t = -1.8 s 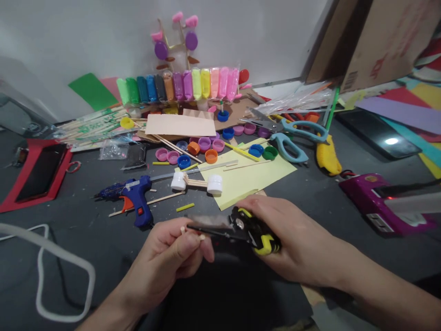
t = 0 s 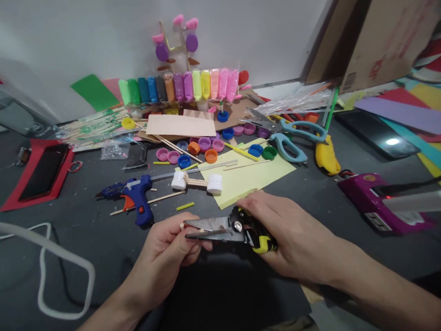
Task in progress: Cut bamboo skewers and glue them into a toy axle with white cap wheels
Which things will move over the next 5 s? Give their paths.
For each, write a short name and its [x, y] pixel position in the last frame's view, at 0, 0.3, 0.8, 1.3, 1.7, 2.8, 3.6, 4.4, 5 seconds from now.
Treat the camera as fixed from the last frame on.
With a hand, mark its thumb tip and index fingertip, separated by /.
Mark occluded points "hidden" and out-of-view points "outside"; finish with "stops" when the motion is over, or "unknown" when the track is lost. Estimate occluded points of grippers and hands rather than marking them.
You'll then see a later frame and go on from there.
black and yellow shears: [247, 229] [247, 227] [261, 189] [272, 191] [281, 194] stops
bunch of short bamboo pieces: [185, 227] [186, 228] [191, 219] [185, 232] [182, 219] [195, 225] [200, 244] [199, 227] [206, 234]
left hand: [200, 223]/[210, 243] [199, 223]/[210, 248] [198, 215]/[204, 232] [185, 206]/[188, 218] [182, 203]/[191, 207] [214, 226]/[220, 226] [222, 237]/[224, 208] [217, 230]/[228, 232] [217, 239]/[226, 246]
right hand: [266, 238]/[237, 216] [269, 237]/[239, 217] [265, 204]/[259, 182] [262, 210]/[261, 197] [186, 235]/[185, 239] [200, 215]/[190, 221] [194, 228]/[198, 238] [194, 224]/[193, 230] [196, 224]/[201, 226]

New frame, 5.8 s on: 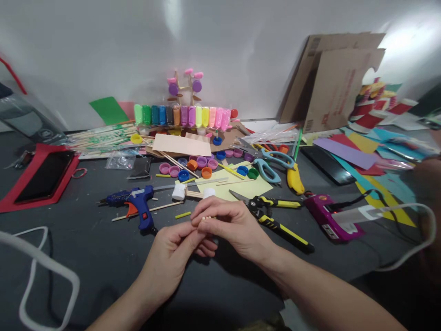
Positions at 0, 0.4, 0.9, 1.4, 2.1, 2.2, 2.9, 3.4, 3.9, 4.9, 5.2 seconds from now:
black and yellow shears: [261, 206] [261, 206] [261, 206] [261, 206] [261, 206] [261, 206] [261, 206] [261, 206] [262, 207] [215, 216] [218, 219]
bunch of short bamboo pieces: [206, 220] [205, 227] [207, 241] [208, 232] [200, 242] [198, 241] [188, 228] [190, 207] [182, 211] [156, 223] [164, 221]
left hand: [208, 225]/[217, 240] [208, 230]/[219, 228] [207, 240]/[226, 239] [209, 237]/[218, 231] [203, 243]/[210, 247] [201, 242]/[207, 247] [209, 223]/[204, 229] [203, 199]/[203, 218] [175, 210]/[177, 211] [185, 207]/[182, 215] [187, 204]/[185, 216]
right hand: [196, 223]/[193, 226] [196, 230]/[190, 229] [199, 247]/[189, 246] [202, 235]/[192, 242] [204, 245]/[189, 229] [206, 245]/[189, 230] [211, 222]/[191, 217] [210, 200]/[196, 184] [281, 226]/[269, 200] [224, 230]/[209, 200] [230, 232]/[214, 204]

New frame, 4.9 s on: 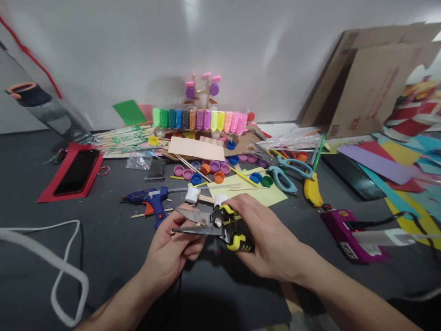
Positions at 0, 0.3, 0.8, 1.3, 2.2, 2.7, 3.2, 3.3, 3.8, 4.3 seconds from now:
black and yellow shears: [227, 225] [229, 228] [232, 227] [231, 231] [232, 230] [232, 229] [239, 222] [234, 225] [233, 226] [235, 229]
bunch of short bamboo pieces: [175, 233] [181, 230] [195, 227] [190, 229] [182, 227] [180, 227] [184, 222] [180, 224] stops
left hand: [202, 221]/[197, 225] [203, 216]/[199, 227] [198, 221]/[196, 234] [201, 220]/[193, 228] [199, 214]/[193, 227] [198, 216]/[192, 223] [195, 213]/[194, 224] stops
right hand: [235, 240]/[222, 209] [241, 242]/[226, 214] [236, 240]/[224, 217] [245, 241]/[230, 222] [243, 238]/[231, 224] [240, 241]/[227, 216] [243, 234]/[233, 218] [241, 236]/[230, 218] [245, 235]/[233, 221] [245, 239]/[232, 219]

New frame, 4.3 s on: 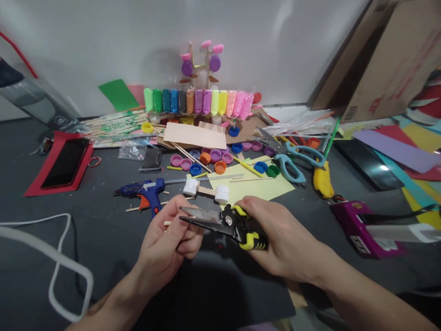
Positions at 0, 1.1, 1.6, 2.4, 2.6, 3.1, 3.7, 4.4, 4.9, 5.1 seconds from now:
black and yellow shears: [238, 224] [238, 214] [237, 220] [237, 220] [239, 222] [241, 219] [242, 218] [240, 222] [241, 225] [242, 226]
left hand: [189, 210]/[188, 228] [200, 208]/[193, 210] [197, 210]/[194, 215] [196, 208]/[197, 220] [197, 210]/[196, 222] [194, 209]/[202, 213] [196, 209]/[202, 215] [195, 208]/[198, 231] [198, 214]/[194, 242] [196, 210]/[195, 242]
right hand: [249, 236]/[235, 214] [244, 234]/[232, 210] [246, 235]/[233, 207] [245, 235]/[233, 209] [250, 233]/[239, 215] [250, 233]/[238, 212] [250, 228]/[241, 215] [252, 230]/[242, 219] [253, 236]/[238, 217] [256, 234]/[243, 223]

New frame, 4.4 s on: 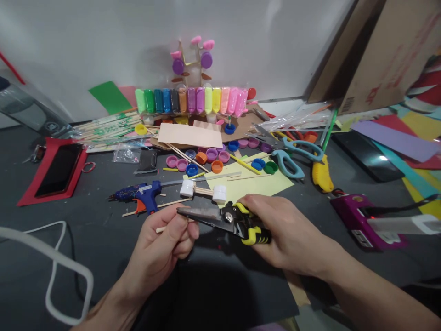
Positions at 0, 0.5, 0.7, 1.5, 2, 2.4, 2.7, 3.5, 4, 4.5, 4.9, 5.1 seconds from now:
black and yellow shears: [238, 222] [239, 225] [240, 226] [234, 207] [237, 204] [239, 213] [237, 216] [238, 225] [241, 210] [240, 201] [236, 203] [218, 222]
bunch of short bamboo pieces: [167, 227] [168, 229] [168, 229] [195, 219] [201, 221] [197, 219] [195, 224] [193, 226] [193, 215] [186, 221] [195, 221] [198, 229]
left hand: [189, 211]/[193, 235] [192, 217]/[190, 247] [190, 213]/[191, 247] [201, 220]/[208, 203] [209, 208]/[219, 209] [199, 209]/[208, 218] [193, 218]/[203, 231] [195, 231]/[201, 250] [197, 213]/[199, 230] [185, 197]/[195, 200] [191, 200]/[205, 196] [194, 207]/[203, 194]
right hand: [251, 229]/[240, 219] [252, 236]/[236, 217] [256, 234]/[241, 223] [242, 228]/[232, 213] [243, 223]/[234, 205] [250, 225]/[239, 207] [251, 228]/[237, 205] [256, 234]/[237, 217] [253, 222]/[242, 210] [246, 214]/[239, 201] [233, 222]/[228, 207] [219, 239]/[204, 212]

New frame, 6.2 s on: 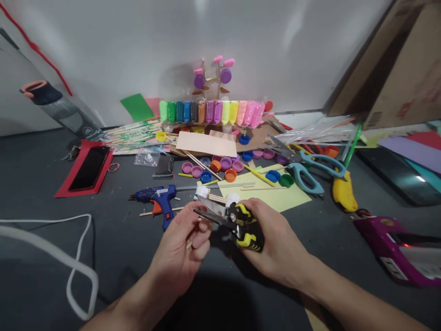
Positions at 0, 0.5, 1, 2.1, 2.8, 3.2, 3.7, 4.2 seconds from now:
black and yellow shears: [240, 222] [241, 227] [243, 226] [248, 209] [245, 210] stops
bunch of short bamboo pieces: [193, 235] [194, 231] [194, 228] [200, 227] [200, 230] [195, 232] stops
right hand: [241, 238]/[236, 214] [247, 237]/[239, 215] [249, 234]/[242, 223] [250, 224]/[245, 203] [248, 224]/[243, 207] stops

